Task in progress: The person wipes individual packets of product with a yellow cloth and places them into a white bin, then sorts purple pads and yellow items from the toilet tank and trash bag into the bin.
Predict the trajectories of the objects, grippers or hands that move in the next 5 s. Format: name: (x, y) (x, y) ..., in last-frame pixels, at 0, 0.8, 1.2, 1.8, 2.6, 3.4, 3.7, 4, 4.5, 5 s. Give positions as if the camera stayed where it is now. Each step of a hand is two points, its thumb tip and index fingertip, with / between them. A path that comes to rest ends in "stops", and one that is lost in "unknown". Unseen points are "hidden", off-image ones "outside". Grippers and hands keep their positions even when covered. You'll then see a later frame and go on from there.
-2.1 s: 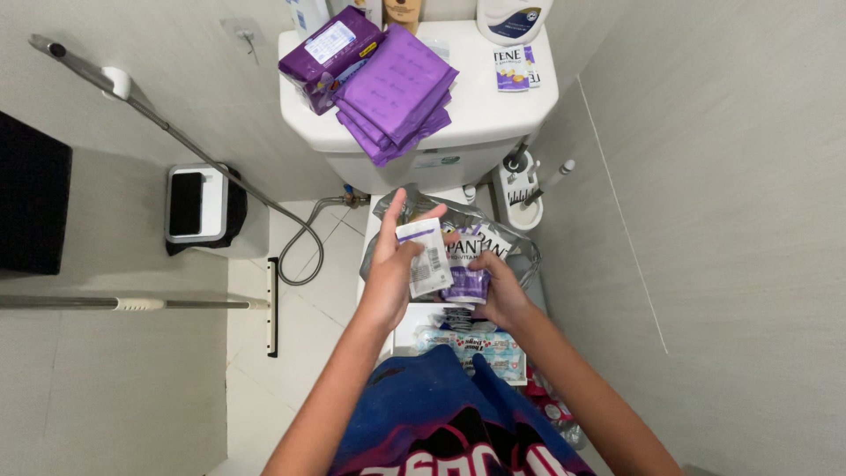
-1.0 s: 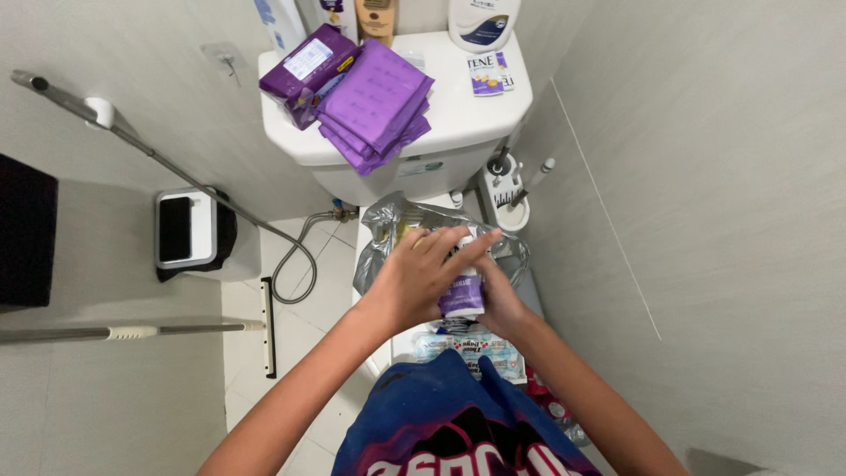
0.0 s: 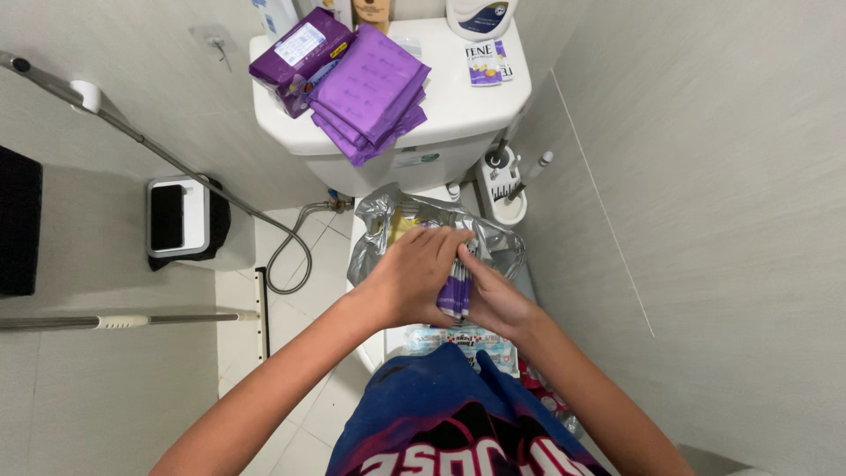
stack of purple and white Pantene sachets: (455, 282) (501, 256) (506, 147) (495, 141) (534, 197) (532, 235) (540, 226) (530, 216) (534, 171) (541, 171)
purple and white Pantene sachet: (410, 49) (410, 49) hidden hidden (505, 149) (500, 205) (510, 183) (526, 199) hidden hidden
pair of purple and white Pantene sachets: (488, 63) (488, 63) (488, 63) (488, 63) (488, 63) (488, 63) (488, 63) (488, 63) (488, 63) (489, 94)
left hand: (452, 322)/(466, 230) (499, 301)/(517, 191) (437, 74)/(433, 47) (420, 40)/(420, 38) (502, 146)/(505, 123) (496, 210)/(510, 166) (506, 166)/(509, 151) (533, 181)/(544, 162) (499, 96)/(512, 89) (480, 73)/(491, 63)
right hand: (465, 245)/(429, 252) (488, 243)/(463, 240) (514, 134)/(493, 126) (498, 129)/(484, 123) (542, 168)/(510, 167) (530, 224)/(506, 200) (541, 201)/(506, 192) (556, 184)/(511, 180) (537, 169)/(509, 148) (541, 168)/(518, 150)

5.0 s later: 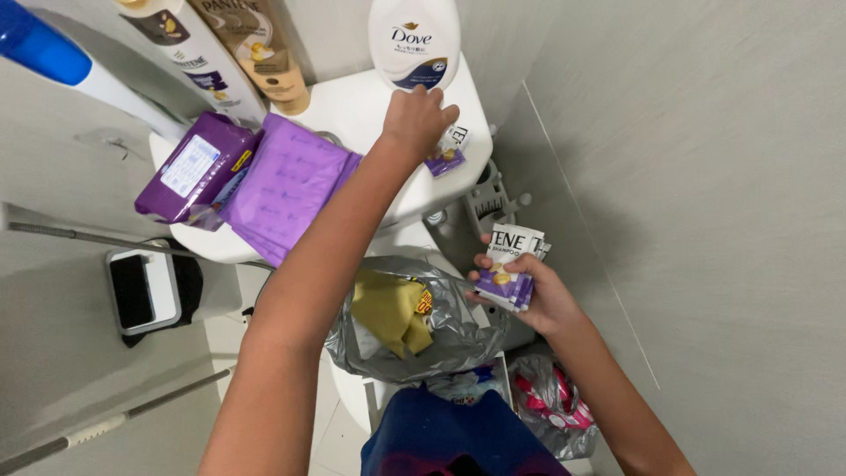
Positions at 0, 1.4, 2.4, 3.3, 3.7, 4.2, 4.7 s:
stack of purple and white Pantene sachets: (510, 266) (496, 390) (480, 470) (436, 446) (427, 456) (416, 463) outside
pair of purple and white Pantene sachets: (447, 151) (418, 353) hidden hidden hidden hidden hidden
left hand: (433, 131)/(443, 118) (419, 362)/(406, 349) outside/(508, 433) outside/(411, 409) outside/(420, 436) outside/(394, 422) outside/(391, 455)
right hand: (509, 268)/(482, 238) (507, 364)/(474, 368) (468, 397)/(441, 397) (426, 408)/(414, 415) (415, 424)/(413, 434) (404, 423)/(393, 425) (416, 443)/(400, 437)

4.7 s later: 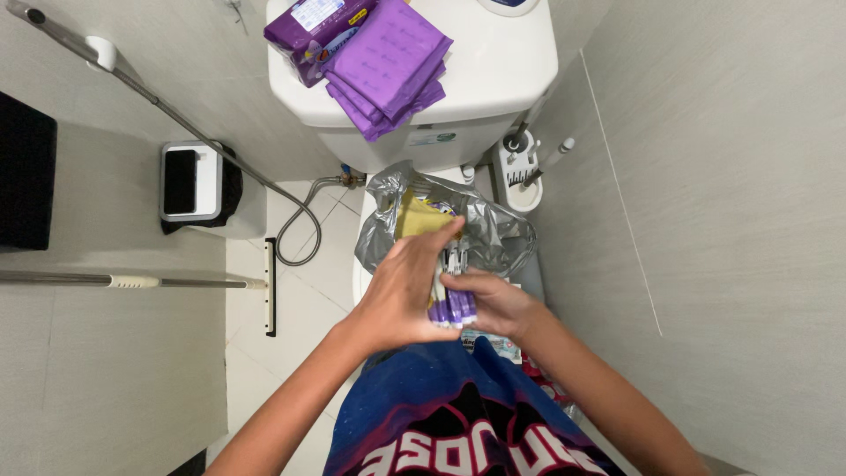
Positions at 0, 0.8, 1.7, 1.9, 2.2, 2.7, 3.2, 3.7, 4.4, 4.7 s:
stack of purple and white Pantene sachets: (453, 284) (418, 271) (445, 316) (462, 330) (465, 343) (472, 353) (475, 356) (468, 363) (425, 386) (417, 377)
left hand: (458, 329)/(455, 219) (429, 302)/(402, 223) (472, 355)/(418, 284) (469, 339)/(431, 279) (461, 344)/(455, 326) (477, 357)/(479, 350) (487, 356)/(480, 349) (480, 374)/(480, 362) (436, 384)/(439, 373) (430, 381)/(431, 372)
right hand: (451, 275)/(433, 275) (422, 295)/(414, 267) (447, 336)/(439, 334) (463, 335)/(454, 327) (479, 348)/(465, 335) (478, 395)/(483, 322) (476, 381)/(484, 335) (476, 391)/(474, 340) (448, 394)/(441, 368) (432, 397)/(430, 361)

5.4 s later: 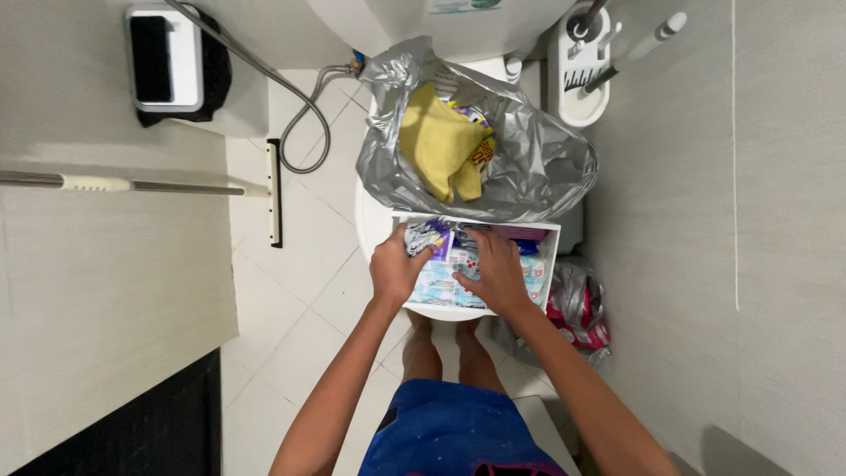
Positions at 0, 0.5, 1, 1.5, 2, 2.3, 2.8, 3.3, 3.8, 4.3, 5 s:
stack of purple and white Pantene sachets: (428, 239) (440, 246) (438, 242) (446, 242) (437, 245) (435, 245) (448, 245) (446, 240) stops
left hand: (431, 253)/(414, 235) (431, 265)/(444, 251) (422, 248)/(430, 233) (434, 249)/(439, 236) (445, 267)/(429, 229) (439, 250)/(417, 222) (440, 232)/(437, 227) (452, 248)/(438, 230) (436, 239)/(437, 221) (432, 246)/(419, 221) (440, 251)/(426, 228)
right hand: (455, 277)/(470, 230) (460, 276)/(464, 266) (459, 282)/(456, 257) (459, 285)/(455, 257) (461, 280)/(462, 258) stops

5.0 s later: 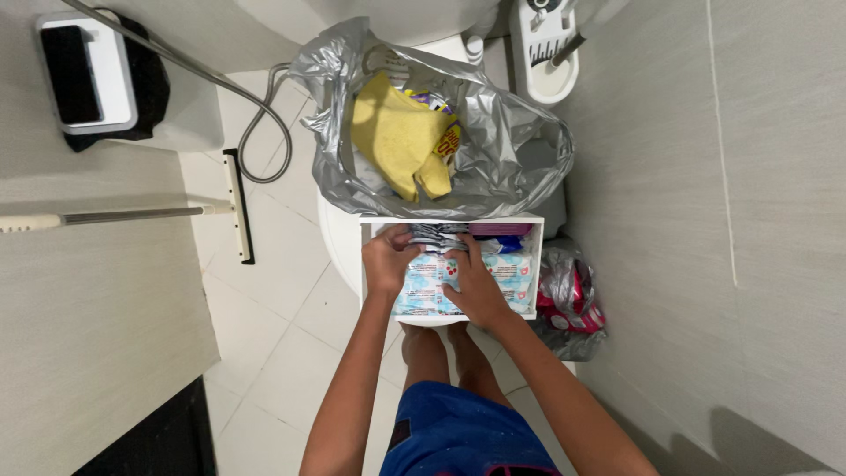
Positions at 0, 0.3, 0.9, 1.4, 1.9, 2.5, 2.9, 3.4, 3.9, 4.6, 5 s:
left hand: (423, 249)/(407, 226) (425, 239)/(407, 227) (450, 263)/(415, 234) (441, 236)/(417, 218) (421, 231)/(411, 217) (431, 234)/(409, 214) (442, 263)/(412, 227) (447, 270)/(424, 229) (415, 326)/(379, 282) (390, 358)/(347, 294) (433, 290)/(372, 202)
right hand: (444, 289)/(449, 257) (445, 287)/(450, 256) (447, 288)/(451, 253) (447, 288)/(450, 256) (447, 287)/(450, 255) (453, 277)/(453, 250) (453, 282)/(457, 249) (453, 277)/(462, 246) (448, 330)/(450, 283) (446, 353)/(449, 298) (466, 299)/(465, 235)

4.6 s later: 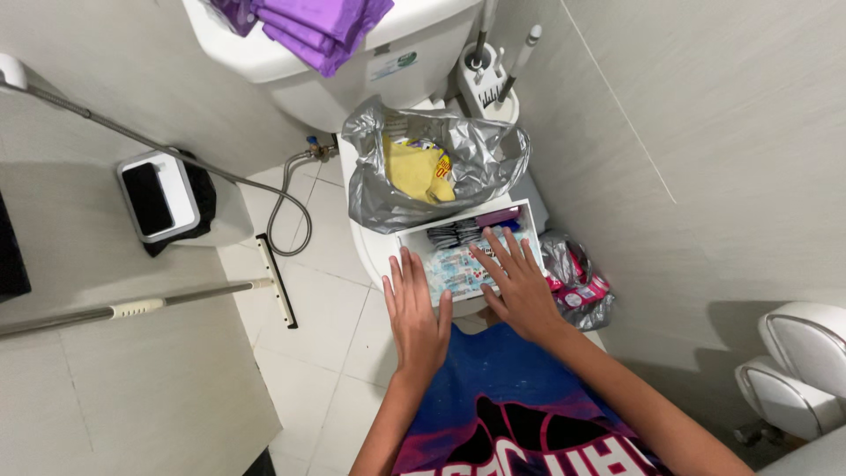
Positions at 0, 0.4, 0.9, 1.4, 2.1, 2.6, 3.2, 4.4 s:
yellow cloth: (418, 171) (418, 171) (418, 171) (402, 162) (474, 148) (456, 109) outside (425, 12)
left hand: (447, 291)/(411, 254) (463, 221)/(420, 182) (450, 182)/(403, 157) (444, 190)/(436, 180) (476, 202)/(462, 180) (436, 130)/(431, 126) (421, 60)/(408, 44) (432, 185)/(412, 169)
right hand: (482, 287)/(473, 244) (483, 238)/(471, 195) (492, 191)/(471, 153) (491, 187)/(481, 157) (485, 198)/(496, 144) (471, 125)/(461, 95) (421, 5)/outside (474, 179)/(469, 172)

